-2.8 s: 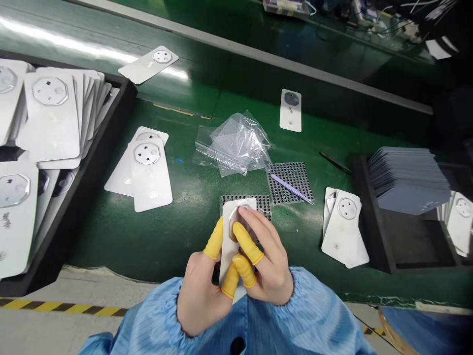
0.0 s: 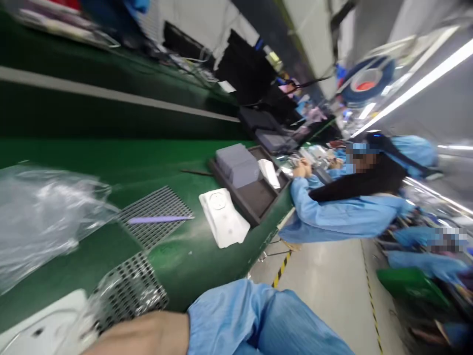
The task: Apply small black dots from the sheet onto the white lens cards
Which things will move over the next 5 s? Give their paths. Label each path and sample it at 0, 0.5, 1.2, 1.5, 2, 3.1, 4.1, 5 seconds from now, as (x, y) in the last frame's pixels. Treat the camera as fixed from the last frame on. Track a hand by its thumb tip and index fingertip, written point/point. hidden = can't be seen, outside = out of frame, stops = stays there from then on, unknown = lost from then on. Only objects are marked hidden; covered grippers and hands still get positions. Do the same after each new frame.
white lens card: (44, 333) outside outside (97, 354) (103, 350) outside (99, 353) outside
clear sheet of black dots, partly used: (129, 293) (131, 284) (89, 334) (85, 304) (85, 304) (85, 304) (85, 304) (87, 322)
right hand: outside outside (112, 343)/(73, 354) outside outside outside (110, 349)/(65, 330) (113, 353)/outside

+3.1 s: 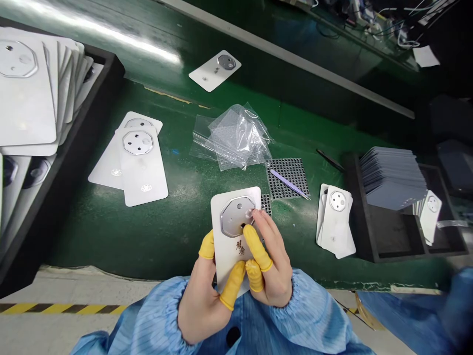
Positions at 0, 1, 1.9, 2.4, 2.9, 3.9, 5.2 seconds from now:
white lens card: (237, 242) (228, 234) (219, 244) (220, 245) (170, 240) (228, 244) (262, 251)
clear sheet of black dots, partly used: (265, 207) (265, 207) (243, 216) (248, 217) (248, 222) (262, 212) (262, 212)
left hand: (240, 266)/(224, 221) (226, 252)/(212, 213) (234, 244)/(235, 236) (226, 250)/(238, 243) (181, 238)/(156, 204) unknown
right hand: (251, 267)/(249, 232) (262, 244)/(261, 215) (244, 243)/(241, 231) (237, 245)/(227, 241) (241, 228)/(237, 226) (234, 254)/(225, 226) (274, 238)/(291, 210)

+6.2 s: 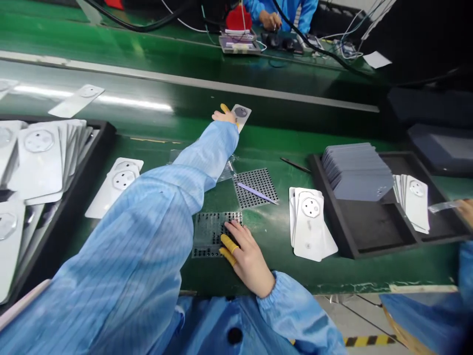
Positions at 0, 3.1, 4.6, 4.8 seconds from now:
white lens card: (238, 119) (187, 234) (189, 257) (165, 254)
clear sheet of black dots, partly used: (217, 234) (232, 232) (209, 231) (209, 228)
left hand: (237, 120)/(228, 114) (201, 251)/(201, 239) (193, 264)/(202, 258) (171, 262)/(178, 247)
right hand: (224, 251)/(219, 239) (238, 241)/(233, 229) (200, 257)/(193, 254) (205, 251)/(197, 247)

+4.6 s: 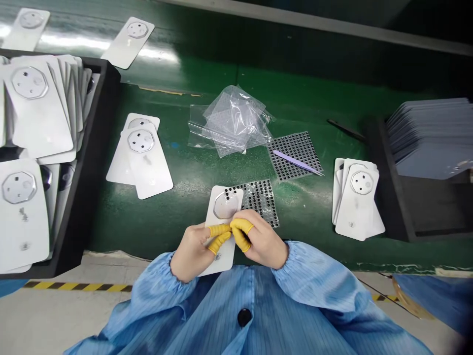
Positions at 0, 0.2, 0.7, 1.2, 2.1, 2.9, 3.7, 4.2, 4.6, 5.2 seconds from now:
white lens card: (221, 229) (194, 224) (220, 232) (220, 224) (222, 235) (219, 235) (147, 216) (212, 244) (213, 248) (204, 240)
clear sheet of black dots, partly used: (253, 204) (255, 201) (255, 201) (255, 201) (255, 201) (255, 201) (249, 206) (246, 198) (249, 198) (239, 193)
left hand: (226, 236)/(233, 230) (204, 233)/(208, 218) (231, 239)/(210, 198) (229, 237)/(210, 197) (230, 231)/(227, 218) (231, 234)/(232, 222) (160, 205)/(118, 175) (230, 227)/(238, 223) (224, 231)/(235, 232) (214, 236)/(213, 221)
right hand: (235, 230)/(229, 226) (240, 224)/(232, 220) (235, 232)/(220, 216) (231, 240)/(221, 216) (241, 224)/(240, 210) (240, 230)/(243, 213) (240, 233)/(235, 213) (242, 227)/(236, 210) (236, 225)/(226, 220) (219, 226)/(200, 216)

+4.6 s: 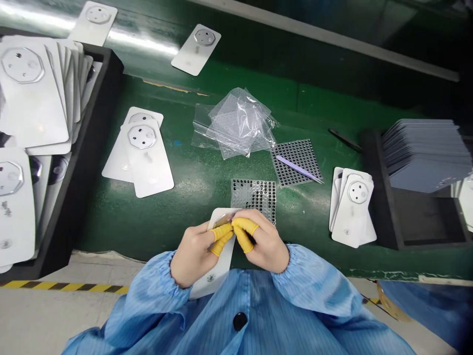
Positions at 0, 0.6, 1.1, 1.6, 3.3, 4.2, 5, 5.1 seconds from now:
white lens card: (215, 251) (219, 242) (226, 250) (227, 243) (354, 208) stops
white lens card: (196, 49) (196, 49) (196, 49) (196, 49) (196, 49) outside (229, 227) (227, 226)
clear sheet of black dots, partly used: (253, 202) (249, 198) (249, 198) (249, 198) (249, 198) (265, 206) (251, 202) (250, 202)
left hand: (226, 235)/(236, 235) (219, 240)/(218, 225) (226, 253)/(233, 221) (219, 247)/(222, 252) (235, 116)/(228, 94) outside (233, 233)/(234, 227) (233, 234)/(234, 226)
right hand: (240, 229)/(230, 224) (227, 231)/(211, 221) (232, 264)/(221, 234) (227, 259)/(221, 220) (365, 190)/(390, 172) (273, 213)/(275, 197) (235, 231)/(222, 227) (234, 231)/(222, 225)

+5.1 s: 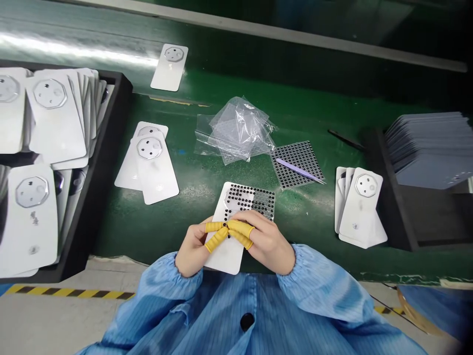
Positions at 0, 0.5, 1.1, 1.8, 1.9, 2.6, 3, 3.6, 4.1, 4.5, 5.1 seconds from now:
white lens card: (228, 229) (229, 224) (227, 229) (234, 219) (233, 220) (234, 226) (235, 228) (233, 230) (229, 237) (226, 230) (208, 220)
clear sheet of black dots, partly used: (249, 205) (249, 208) (260, 199) stops
left hand: (235, 237)/(236, 229) (230, 239)/(238, 237) (223, 234)/(206, 199) (236, 236)/(217, 202) (235, 235)/(216, 201) (236, 235)/(214, 198) (245, 245)/(217, 201) (237, 231)/(233, 217) (232, 226)/(235, 222) (229, 220)/(230, 215) (200, 213)/(191, 186)
right hand: (236, 235)/(224, 229) (236, 232)/(227, 230) (243, 216)/(233, 206) (238, 229)/(230, 208) (237, 230)/(230, 207) (249, 234)/(240, 203) (244, 236)/(232, 206) (250, 226)/(257, 200) (247, 234)/(248, 208) (244, 230)/(247, 204) (297, 166)/(296, 161)

